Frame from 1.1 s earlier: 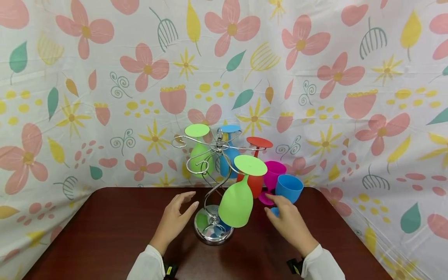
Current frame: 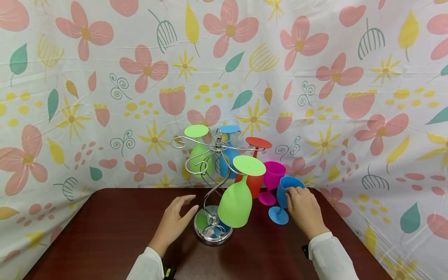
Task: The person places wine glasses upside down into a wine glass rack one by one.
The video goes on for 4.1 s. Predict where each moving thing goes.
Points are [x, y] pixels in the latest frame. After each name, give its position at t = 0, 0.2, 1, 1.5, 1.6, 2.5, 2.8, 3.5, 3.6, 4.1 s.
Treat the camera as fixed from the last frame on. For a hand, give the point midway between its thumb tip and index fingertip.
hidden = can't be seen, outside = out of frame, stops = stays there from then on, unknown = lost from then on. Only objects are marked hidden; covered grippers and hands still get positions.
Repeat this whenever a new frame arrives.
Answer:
blue plastic wine glass: [285, 195] [285, 196] [277, 211] [264, 223] [262, 225] [238, 241] [229, 243] [221, 242] stops
left hand: [203, 201] [204, 202] [200, 201] [199, 201] [199, 201] [206, 204] [210, 206] [220, 218] [221, 221] [225, 226]
right hand: [293, 193] [294, 194] [294, 198] [286, 207] [283, 210] [260, 228] [250, 235] [238, 242] [237, 242] [233, 244]

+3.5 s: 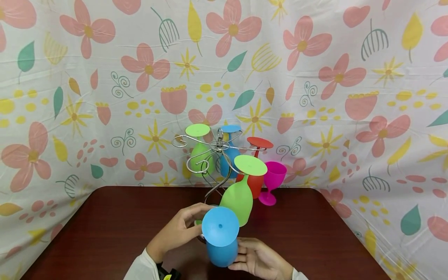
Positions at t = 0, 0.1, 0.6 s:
left hand: [221, 218] [222, 221] [226, 227]

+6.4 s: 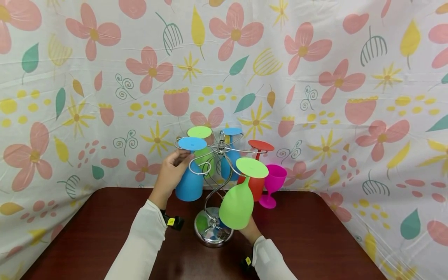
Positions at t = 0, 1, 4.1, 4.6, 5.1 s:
blue plastic wine glass: [190, 176] [182, 170] stops
left hand: [200, 154] [188, 150] [207, 196] [207, 200] [209, 203]

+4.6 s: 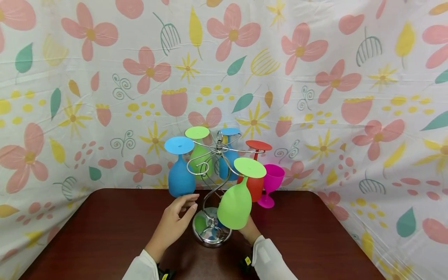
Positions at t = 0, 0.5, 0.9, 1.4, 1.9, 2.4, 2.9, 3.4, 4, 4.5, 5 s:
magenta plastic wine glass: [272, 182] [272, 182] [272, 182] [272, 182] [268, 182] [268, 182] [269, 183] [271, 184] [267, 192] [260, 205] [253, 219]

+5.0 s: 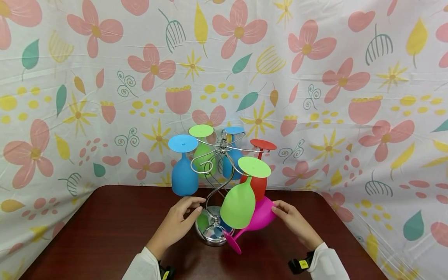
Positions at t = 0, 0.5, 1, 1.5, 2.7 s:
magenta plastic wine glass: [256, 219] [240, 235] [230, 240] [222, 237] [212, 231]
left hand: [211, 204] [210, 205] [216, 213] [221, 227] [221, 217]
right hand: [276, 207] [263, 223] [253, 232] [243, 237] [227, 239]

